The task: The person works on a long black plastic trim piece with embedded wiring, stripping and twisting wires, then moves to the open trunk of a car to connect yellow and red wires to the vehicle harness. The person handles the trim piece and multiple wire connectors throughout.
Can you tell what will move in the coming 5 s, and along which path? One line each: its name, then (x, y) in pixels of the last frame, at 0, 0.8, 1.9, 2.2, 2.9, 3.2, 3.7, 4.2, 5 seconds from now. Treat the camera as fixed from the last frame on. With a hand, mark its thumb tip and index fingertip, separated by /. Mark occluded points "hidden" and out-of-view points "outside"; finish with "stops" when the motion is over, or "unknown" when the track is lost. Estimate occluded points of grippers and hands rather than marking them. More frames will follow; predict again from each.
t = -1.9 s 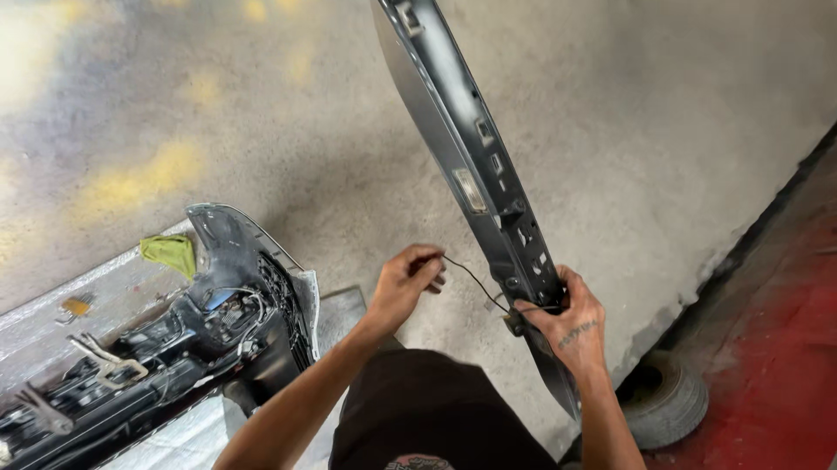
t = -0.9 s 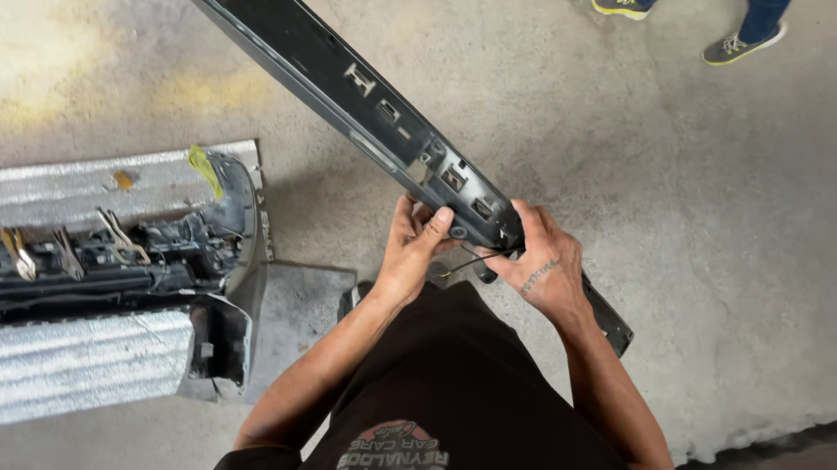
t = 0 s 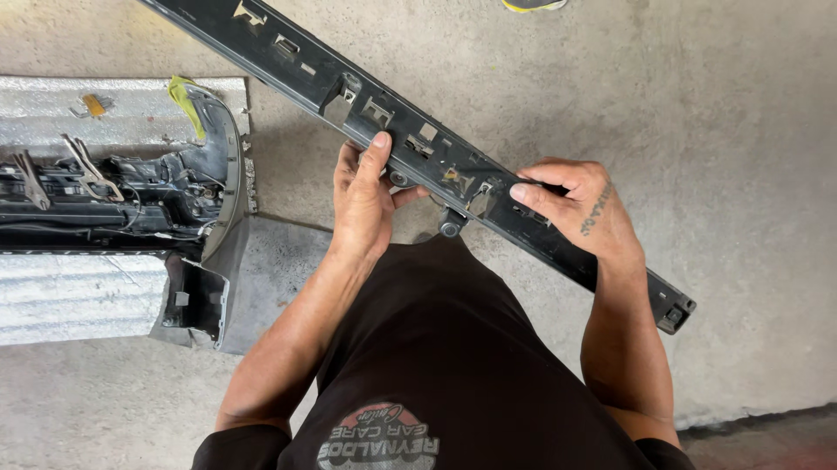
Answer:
long black plastic trim piece: (386, 131) (315, 125) (332, 138) (326, 142) (295, 160) (255, 170) (233, 173) (247, 176) (314, 204)
short black wire with stripped end: (494, 176) (422, 167) (427, 217) (561, 114) (459, 168) (450, 183) (421, 200) (425, 212) (501, 177)
left hand: (379, 134)/(383, 132) (305, 135)/(337, 132) (328, 143)/(318, 113) (305, 154)/(304, 103) (263, 190)/(279, 115) (221, 207)/(235, 127) (188, 223)/(196, 123) (204, 228)/(215, 121) (282, 250)/(310, 146)
right hand: (516, 189)/(517, 179) (456, 178)/(459, 170) (454, 214)/(452, 192) (557, 152)/(547, 139) (465, 191)/(473, 183) (448, 210)/(460, 206) (427, 226)/(437, 215) (438, 232)/(446, 217) (517, 192)/(515, 182)

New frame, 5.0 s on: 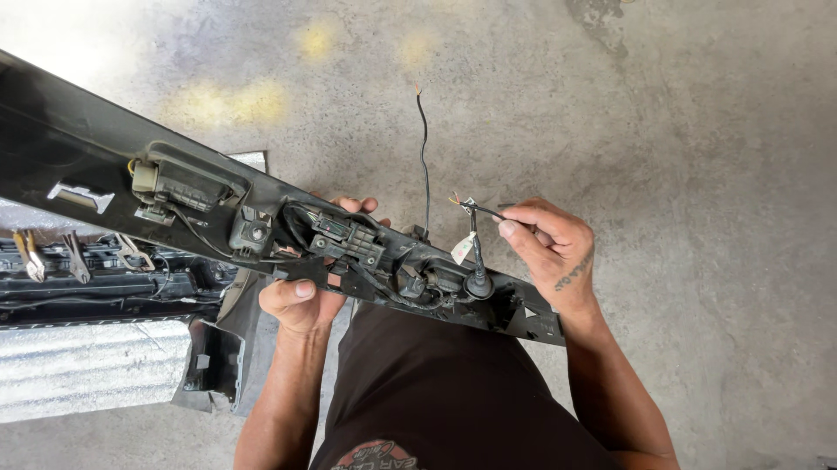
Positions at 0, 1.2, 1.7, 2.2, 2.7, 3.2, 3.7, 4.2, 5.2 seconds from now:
long black plastic trim piece: (333, 245) (309, 164) (270, 77) outside outside outside outside outside outside
short black wire with stripped end: (492, 213) (486, 160) hidden hidden hidden hidden hidden outside outside
left hand: (309, 285)/(328, 200) (338, 199)/(337, 154) (315, 81)/(294, 73) outside outside outside outside outside outside
right hand: (507, 224)/(504, 216) (484, 168)/(483, 153) unknown

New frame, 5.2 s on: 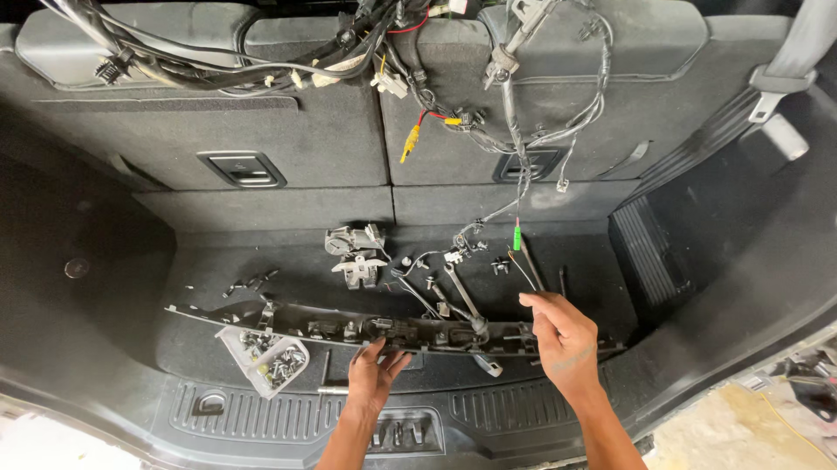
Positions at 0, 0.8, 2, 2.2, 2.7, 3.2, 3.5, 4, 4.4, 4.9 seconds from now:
short black wire with stripped end: (528, 278) (530, 285) (468, 138) (463, 155) (481, 136) (472, 117) hidden hidden hidden (473, 121)
wiring harness with red lead and yellow connectors: (451, 121) (447, 119) (446, 135) (439, 136) (439, 138) (450, 129) (457, 119) (455, 123) (452, 127) (446, 133)
left hand: (381, 342)/(385, 341) (397, 133)/(408, 132) (429, 152)/(433, 140) (440, 143)/(436, 135) (436, 152)/(429, 137) (438, 151)/(432, 133) (440, 146)/(439, 128) (444, 145)/(461, 133) (440, 151)/(453, 138) (442, 139)/(445, 121)
right hand: (539, 310)/(526, 296) (542, 315)/(528, 302) (478, 173)/(469, 155) (472, 189)/(461, 167) (478, 168)/(476, 150) (467, 147)/(470, 131) (478, 139)/(474, 126) (494, 146)/(478, 129) (483, 152)/(476, 129) (480, 159)/(477, 138)

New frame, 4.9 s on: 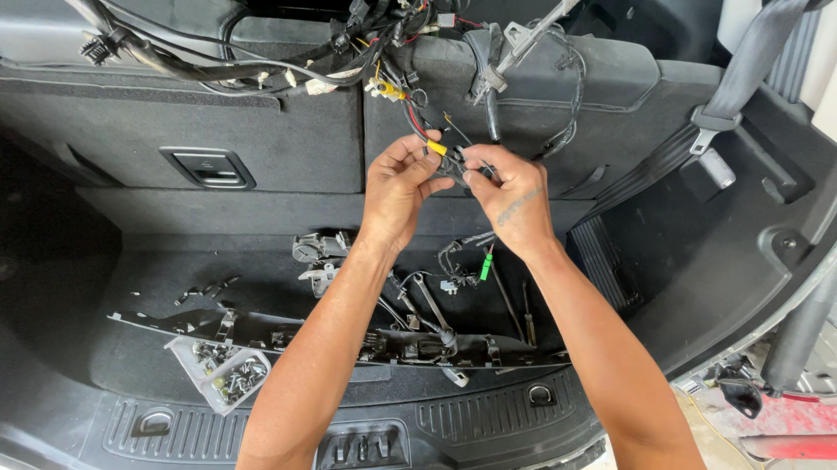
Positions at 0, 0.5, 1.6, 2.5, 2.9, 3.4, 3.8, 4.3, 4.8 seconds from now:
short black wire with stripped end: (464, 138) (456, 152) (460, 153) (460, 146) (460, 143) (455, 118) (445, 112) (432, 104) hidden
wiring harness with red lead and yellow connectors: (437, 148) (431, 154) (433, 165) (443, 159) (440, 157) (432, 149) (434, 151) (438, 154) (448, 150)
left hand: (434, 153)/(437, 136) (434, 160)/(431, 141) (418, 157)/(423, 142) (437, 170)/(439, 146) (428, 157)/(433, 154) (424, 148)/(425, 151) (430, 150)/(429, 152) (424, 149)/(433, 146) (440, 153)/(444, 148)
right hand: (469, 175)/(467, 154) (462, 178)/(461, 163) (458, 189)/(460, 170) (468, 170)/(467, 153) (462, 167)/(461, 146) (451, 140)/(449, 126) (402, 99)/(408, 104) (421, 103)/(426, 116) (434, 128)/(433, 126)

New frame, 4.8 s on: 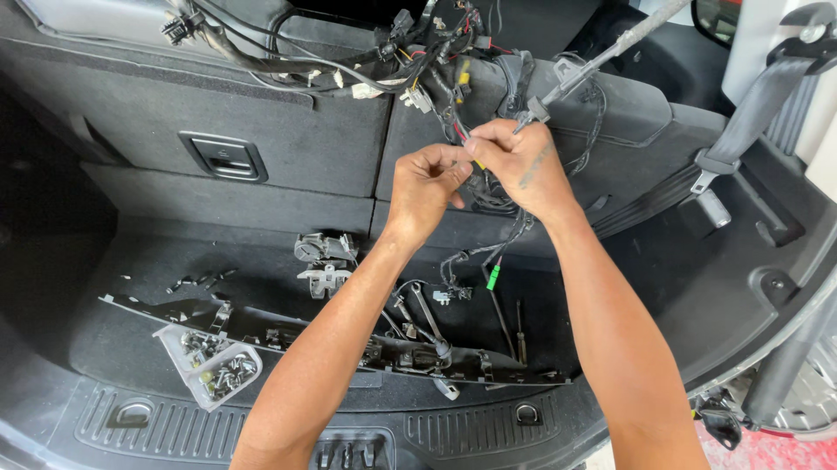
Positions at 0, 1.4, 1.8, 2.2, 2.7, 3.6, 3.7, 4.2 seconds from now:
short black wire with stripped end: hidden (481, 132) (487, 145) (464, 157) (460, 157) (453, 152) (453, 152) (463, 154)
wiring harness with red lead and yellow connectors: (477, 161) (486, 168) (456, 172) (429, 169) (427, 170) (424, 169) (427, 170) (438, 171)
left hand: (468, 163)/(472, 159) (459, 176)/(462, 176) (418, 166)/(424, 170) (394, 157)/(403, 161) (437, 176)/(414, 145) (435, 179)/(416, 141) (435, 179)/(418, 143) (421, 156)/(432, 165)
right hand: (469, 139)/(466, 137) (497, 147)/(483, 147) (487, 178)/(478, 158) (464, 187)/(460, 167) (457, 189)/(461, 170) (458, 177)/(457, 161) (457, 180)/(456, 163) (464, 182)/(463, 165)

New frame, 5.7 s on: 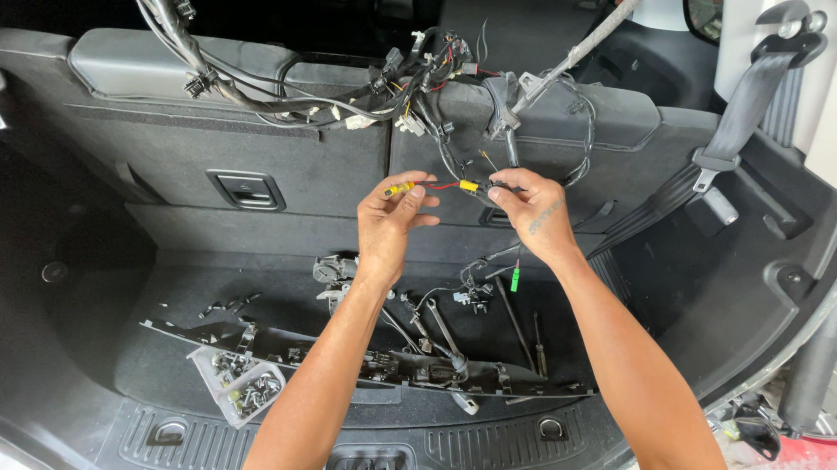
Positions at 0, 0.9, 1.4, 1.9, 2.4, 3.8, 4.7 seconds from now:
short black wire with stripped end: (496, 170) (496, 172) (498, 176) (494, 186) (490, 188) (556, 337) (480, 369)
left hand: (420, 189)/(424, 176) (395, 192)/(402, 153) (379, 87)/(371, 72) (365, 72)/(361, 62) (444, 211)/(461, 184) (401, 287)/(405, 276) (374, 386)/(373, 381)
right hand: (487, 185)/(487, 174) (488, 191)/(488, 175) (490, 195)/(493, 178) (486, 206)/(489, 191) (489, 216)/(487, 199) (558, 278)/(557, 291) (476, 404)/(478, 378)

